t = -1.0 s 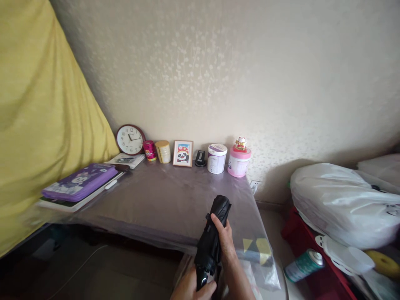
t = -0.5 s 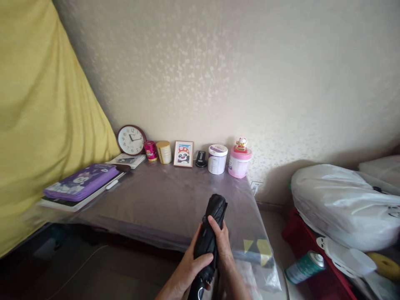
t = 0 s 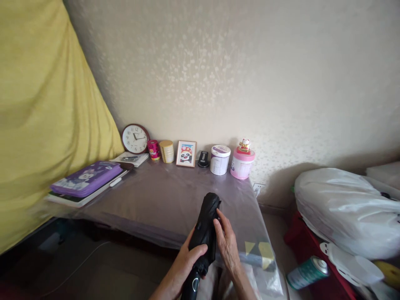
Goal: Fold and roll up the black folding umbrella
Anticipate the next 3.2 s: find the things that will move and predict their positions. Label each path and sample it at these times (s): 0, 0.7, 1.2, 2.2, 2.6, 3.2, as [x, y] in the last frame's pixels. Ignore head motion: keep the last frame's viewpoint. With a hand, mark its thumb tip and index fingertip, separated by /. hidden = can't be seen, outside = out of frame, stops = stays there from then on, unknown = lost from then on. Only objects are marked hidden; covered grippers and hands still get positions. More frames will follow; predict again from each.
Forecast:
black folding umbrella: [203, 239] [196, 236] [195, 232] [199, 235] stops
left hand: [207, 245]/[203, 228] [195, 234]/[202, 246] [193, 231]/[200, 246] [200, 242]/[201, 222] [202, 254]/[199, 219] [196, 254]/[195, 219]
right hand: [216, 221]/[216, 211] [212, 241]/[211, 237] [223, 245]/[215, 243] [225, 238]/[221, 235] [214, 232]/[209, 234] [205, 232]/[203, 231]

